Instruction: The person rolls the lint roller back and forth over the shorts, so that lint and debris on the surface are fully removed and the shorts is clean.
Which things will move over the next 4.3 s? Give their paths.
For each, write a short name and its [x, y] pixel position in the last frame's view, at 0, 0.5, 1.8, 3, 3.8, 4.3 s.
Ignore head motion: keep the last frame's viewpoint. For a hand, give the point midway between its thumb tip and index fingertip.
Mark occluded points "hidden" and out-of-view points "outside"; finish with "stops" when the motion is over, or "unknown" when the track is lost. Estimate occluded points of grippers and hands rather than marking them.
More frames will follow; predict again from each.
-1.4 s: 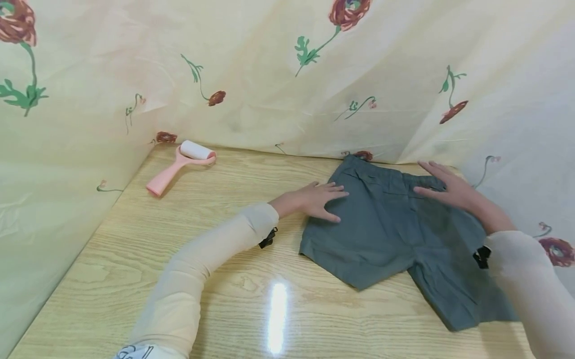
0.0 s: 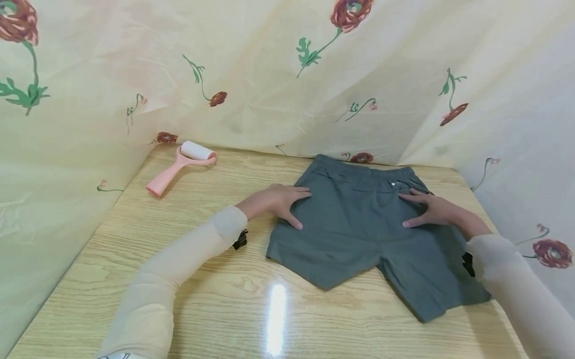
dark gray-green shorts: [379, 223] [353, 219] [310, 212] stops
pink lint roller with white roll: [183, 162] [183, 162] [183, 162] [183, 162] [184, 159] [199, 153]
left hand: [317, 210] [291, 207] [252, 200] [186, 164] [189, 168] [202, 160]
right hand: [412, 210] [384, 202] [359, 201] unknown

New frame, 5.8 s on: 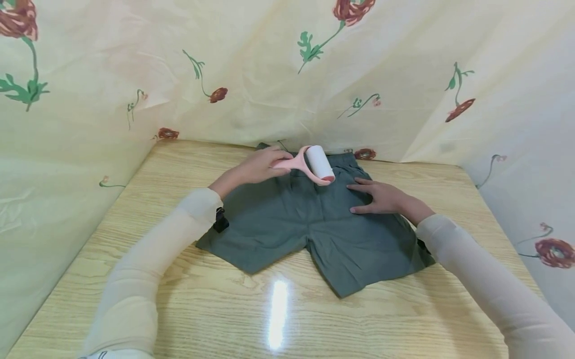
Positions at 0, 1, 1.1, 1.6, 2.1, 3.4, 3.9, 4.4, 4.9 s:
pink lint roller with white roll: [301, 164] [313, 174] [313, 174] [313, 174] [311, 174] [288, 180] [267, 178] [252, 177] [237, 176]
left hand: [301, 165] [315, 174] [315, 174] [316, 175] [313, 176] [287, 181] [268, 179] [252, 177] [237, 177]

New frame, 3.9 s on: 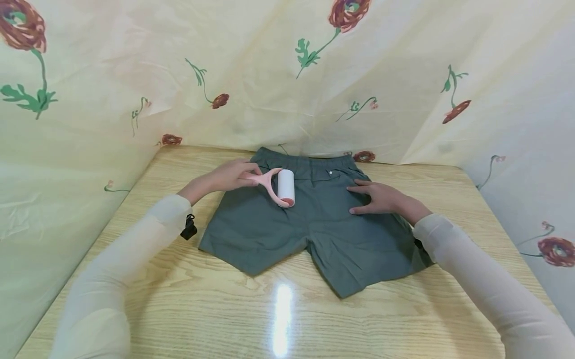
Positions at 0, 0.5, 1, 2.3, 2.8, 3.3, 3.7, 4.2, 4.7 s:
pink lint roller with white roll: [268, 181] [253, 179] [238, 179] [265, 172] [307, 179] [319, 187] [322, 188] [321, 191] [312, 191]
left hand: [268, 181] [253, 180] [238, 180] [265, 172] [309, 177] [320, 185] [324, 187] [322, 190] [313, 190]

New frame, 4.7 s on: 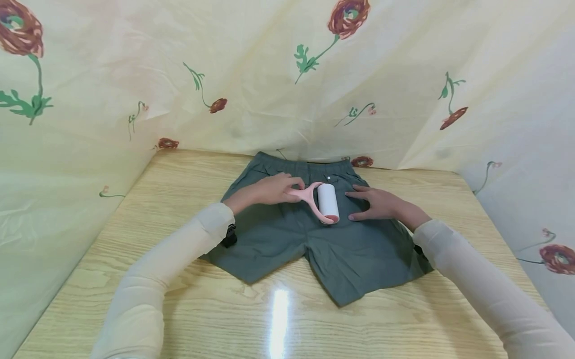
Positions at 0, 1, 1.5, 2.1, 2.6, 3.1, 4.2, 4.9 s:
pink lint roller with white roll: [310, 195] [273, 192] [250, 189] [231, 187] [224, 186] [224, 184] [305, 190] [321, 197]
left hand: [311, 195] [274, 193] [251, 189] [232, 189] [225, 188] [224, 184] [304, 189] [322, 197]

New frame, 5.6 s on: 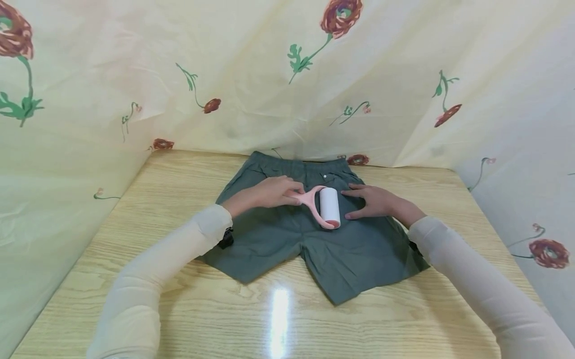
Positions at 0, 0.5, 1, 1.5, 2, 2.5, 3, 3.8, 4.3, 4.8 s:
pink lint roller with white roll: [311, 199] [299, 198] [286, 197] [268, 195] [256, 194] [244, 193] [233, 190] [220, 188] [215, 186] [252, 187]
left hand: [311, 200] [299, 199] [286, 198] [270, 196] [257, 196] [246, 193] [234, 191] [220, 190] [215, 187] [251, 188]

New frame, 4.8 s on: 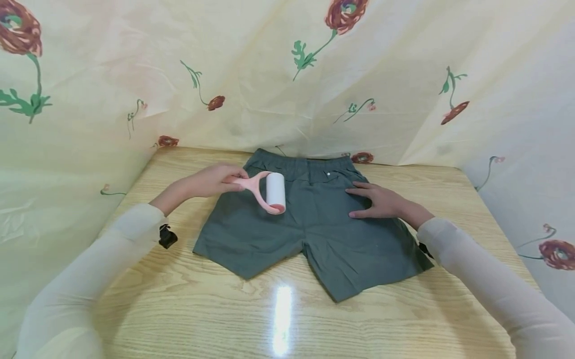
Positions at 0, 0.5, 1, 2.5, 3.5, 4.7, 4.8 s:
pink lint roller with white roll: [255, 184] [292, 194] [315, 196] [294, 198] [269, 193] [234, 185] [232, 184]
left hand: [255, 186] [293, 193] [315, 196] [295, 198] [270, 193] [235, 186] [234, 185]

